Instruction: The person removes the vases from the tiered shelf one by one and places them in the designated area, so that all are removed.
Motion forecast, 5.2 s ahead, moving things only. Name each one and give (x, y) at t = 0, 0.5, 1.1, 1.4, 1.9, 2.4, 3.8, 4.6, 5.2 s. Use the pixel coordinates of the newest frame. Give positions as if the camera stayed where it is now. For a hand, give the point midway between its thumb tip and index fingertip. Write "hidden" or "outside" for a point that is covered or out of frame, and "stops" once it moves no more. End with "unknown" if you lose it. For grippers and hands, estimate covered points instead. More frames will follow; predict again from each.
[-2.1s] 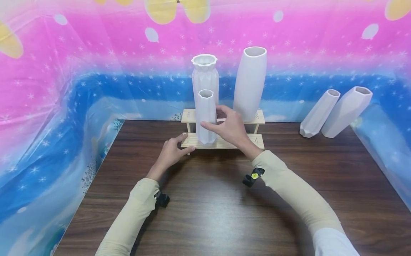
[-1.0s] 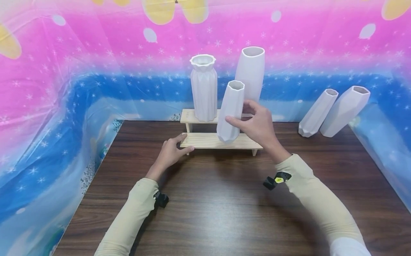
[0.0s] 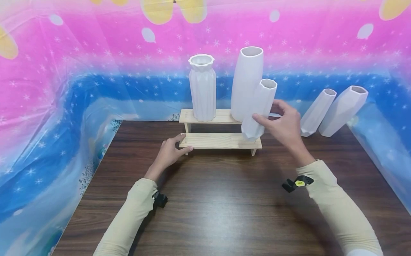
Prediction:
small white faceted vase: (259, 110) (271, 112) (283, 111) (285, 110) (286, 110) (286, 111) (288, 114) stops
right hand: (253, 110) (264, 111) (275, 110) (278, 109) (279, 108) (279, 110) (282, 113) (281, 117) (269, 106)

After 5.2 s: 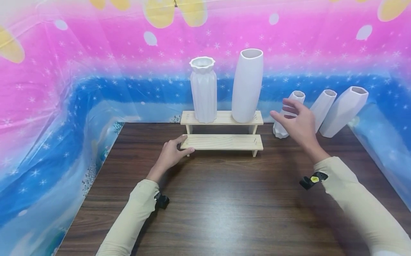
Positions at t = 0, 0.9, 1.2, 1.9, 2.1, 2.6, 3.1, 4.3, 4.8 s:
tall smooth white vase: (247, 86) (247, 86) (247, 86) (247, 86) (248, 86) (248, 86) (253, 87) (279, 95) (294, 103)
right hand: (269, 107) (249, 93) (244, 93) (242, 92) (242, 92) (243, 92) (247, 93) (269, 103) (282, 110)

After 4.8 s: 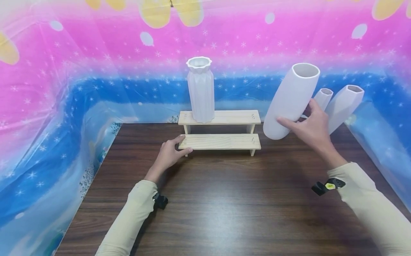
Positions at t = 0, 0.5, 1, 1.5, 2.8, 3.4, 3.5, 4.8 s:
tall smooth white vase: (291, 102) (304, 109) (322, 116) (333, 119) (346, 129) stops
right hand: (279, 109) (291, 116) (306, 122) (318, 124) (333, 132) (333, 132) (334, 133) (341, 138)

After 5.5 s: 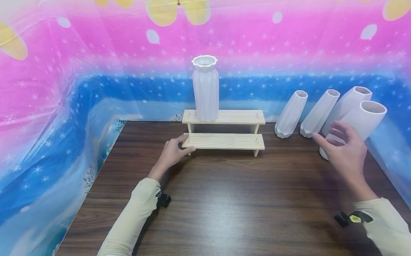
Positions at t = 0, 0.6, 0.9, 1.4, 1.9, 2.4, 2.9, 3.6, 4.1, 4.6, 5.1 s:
white ribbed vase with scalloped rim: (206, 89) (206, 89) (206, 89) (206, 89) (206, 89) (206, 89) (206, 89) (206, 89) (208, 88) (219, 84) (231, 85)
right hand: (313, 129) (280, 119) (264, 113) (245, 102) (226, 94) (213, 94) (205, 94) (203, 93) (205, 92) (214, 89) (225, 89)

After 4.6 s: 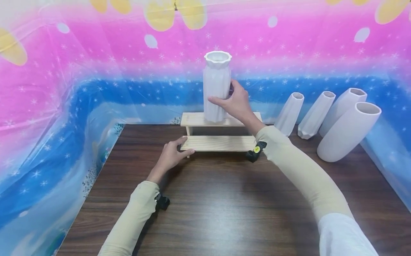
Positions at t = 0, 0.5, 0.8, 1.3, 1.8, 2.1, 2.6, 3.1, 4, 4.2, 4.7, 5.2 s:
white ribbed vase with scalloped rim: (216, 87) (229, 87) (238, 88) (255, 93) (270, 102) (277, 110) (288, 118) (297, 122) (307, 131) stops
right hand: (212, 91) (223, 92) (231, 93) (247, 98) (260, 107) (268, 114) (277, 121) (286, 126) (296, 133) stops

